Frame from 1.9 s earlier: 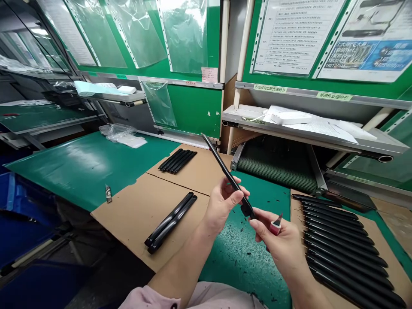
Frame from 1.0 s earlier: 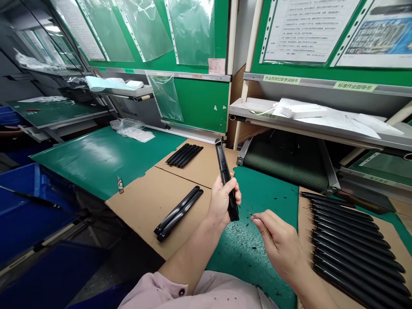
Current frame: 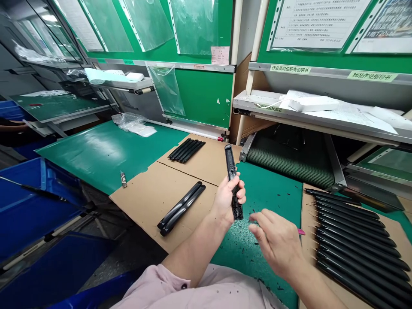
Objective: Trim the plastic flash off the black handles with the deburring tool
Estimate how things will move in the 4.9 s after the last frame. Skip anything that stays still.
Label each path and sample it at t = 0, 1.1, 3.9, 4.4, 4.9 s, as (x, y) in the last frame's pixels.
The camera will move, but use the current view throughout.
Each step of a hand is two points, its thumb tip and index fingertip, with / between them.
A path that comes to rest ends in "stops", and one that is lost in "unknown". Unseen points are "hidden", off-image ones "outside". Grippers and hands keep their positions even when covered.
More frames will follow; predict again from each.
black plastic handle: (234, 182) (253, 204) (208, 145) (208, 152) (203, 148)
pink-handled deburring tool: (277, 227) (286, 209) hidden hidden hidden
left hand: (240, 176)/(239, 174) (251, 194)/(263, 197) (204, 141)/(207, 137) (209, 147)/(208, 142) (205, 150)/(206, 147)
right hand: (249, 227)/(250, 226) (265, 204)/(269, 202) unknown

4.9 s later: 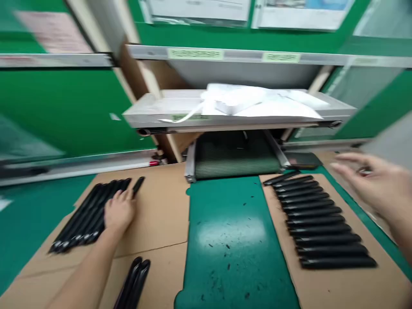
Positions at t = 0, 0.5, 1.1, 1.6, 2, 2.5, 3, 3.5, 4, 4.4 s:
black plastic handle: (131, 196) (125, 207) stops
black plastic handle: (338, 263) (347, 270) outside outside outside (213, 302) (242, 302) (235, 295) (207, 268) (203, 280)
pink-handled deburring tool: hidden outside outside outside outside outside (314, 304) outside outside outside
left hand: (134, 200)/(136, 192) (180, 188)/(177, 178) (291, 295)/(277, 259) outside outside (238, 287)/(244, 286) (259, 305)/(262, 292) (261, 296)/(270, 280) (208, 254)/(207, 234) (225, 276)/(213, 243)

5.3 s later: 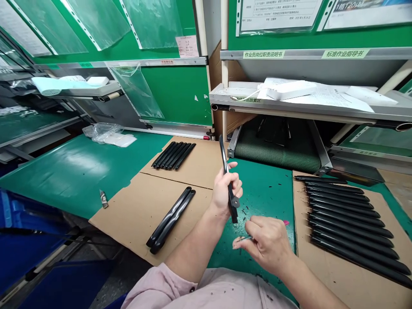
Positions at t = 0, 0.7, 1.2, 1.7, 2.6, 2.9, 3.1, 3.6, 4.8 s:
black plastic handle: (229, 181) (234, 181) (235, 184) (232, 179) (228, 179) (242, 191) (235, 185) (236, 183) (213, 172)
pink-handled deburring tool: (263, 233) (264, 227) (276, 226) (264, 232) (264, 227) (281, 219) (278, 233) (278, 232) (271, 225)
left hand: (240, 177)/(238, 165) (233, 166)/(243, 179) (236, 168)/(242, 181) (232, 165)/(240, 177) (226, 169)/(235, 190) (243, 177)/(246, 201) (240, 173)/(243, 196) (235, 170)/(251, 174) (212, 178)/(232, 179)
right hand: (239, 230)/(255, 237) (251, 228)/(253, 226) (239, 234)/(257, 229) (243, 235)/(258, 245) (252, 227)/(250, 220) (259, 217)/(258, 209) (255, 224)/(255, 225) (257, 229)/(262, 243) (264, 228)/(260, 212)

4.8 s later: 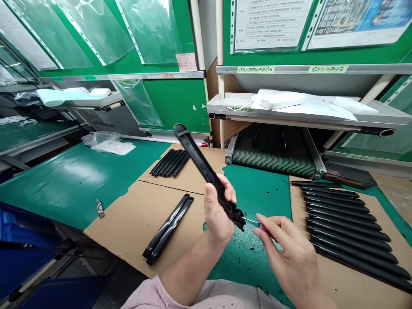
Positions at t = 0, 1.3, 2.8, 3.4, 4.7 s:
black plastic handle: (210, 178) (234, 195) (239, 208) (219, 188) (253, 206)
pink-handled deburring tool: (267, 229) (256, 231) (257, 236) (266, 235) (268, 253)
left hand: (209, 183)/(228, 184) (228, 174)/(240, 186) (239, 186)/(245, 196) (228, 183)/(228, 191) (256, 195)/(269, 211)
right hand: (261, 232)/(257, 217) (253, 234)/(246, 217) (260, 236)/(254, 231) (266, 238)/(257, 230) (255, 265)/(252, 260)

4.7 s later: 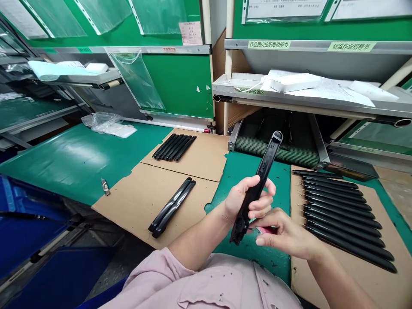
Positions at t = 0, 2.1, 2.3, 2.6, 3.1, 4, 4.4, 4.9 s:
black plastic handle: (257, 187) hidden (181, 195) (228, 174) (243, 190) (253, 199) (255, 203) (246, 200)
pink-handled deburring tool: (267, 230) (248, 214) (253, 214) (262, 197) (268, 213) (291, 168) (302, 161) (302, 173)
right hand: (254, 240)/(251, 236) (241, 212)/(232, 213) (247, 211)/(243, 200) (265, 200)/(254, 195) (236, 217)/(252, 219) (282, 163)/(281, 157) (298, 148)/(283, 155) (285, 174)/(277, 173)

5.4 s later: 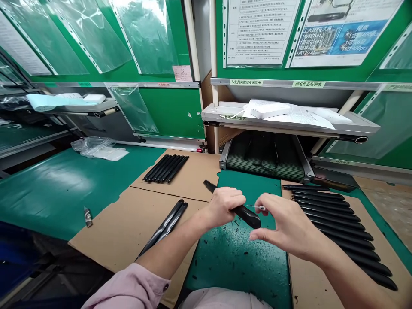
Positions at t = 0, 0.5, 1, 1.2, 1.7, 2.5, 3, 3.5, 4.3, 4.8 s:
black plastic handle: (232, 204) (232, 211) (230, 239) (227, 240) (222, 191) (220, 189) (228, 199) (234, 210) (227, 191) (233, 203)
pink-handled deburring tool: (263, 209) (266, 224) (274, 209) (268, 216) (243, 235) (252, 230) (251, 211) (284, 177) (243, 243) (267, 201)
left hand: (235, 205)/(234, 211) (233, 212)/(231, 215) (246, 224)/(241, 220) (245, 223)/(241, 220) (221, 178)/(225, 178) (213, 170)/(224, 180) (223, 178)/(231, 193) (234, 186)/(242, 202) (230, 177)/(234, 190) (245, 211)/(239, 205)
right hand: (248, 240)/(261, 217) (249, 237)/(268, 232) (245, 205)/(257, 207) (243, 206)/(255, 214) (233, 227)/(233, 232) (247, 235)/(240, 228) (244, 211)/(241, 204) (277, 172)/(275, 165) (216, 261)/(229, 251) (269, 200)/(256, 198)

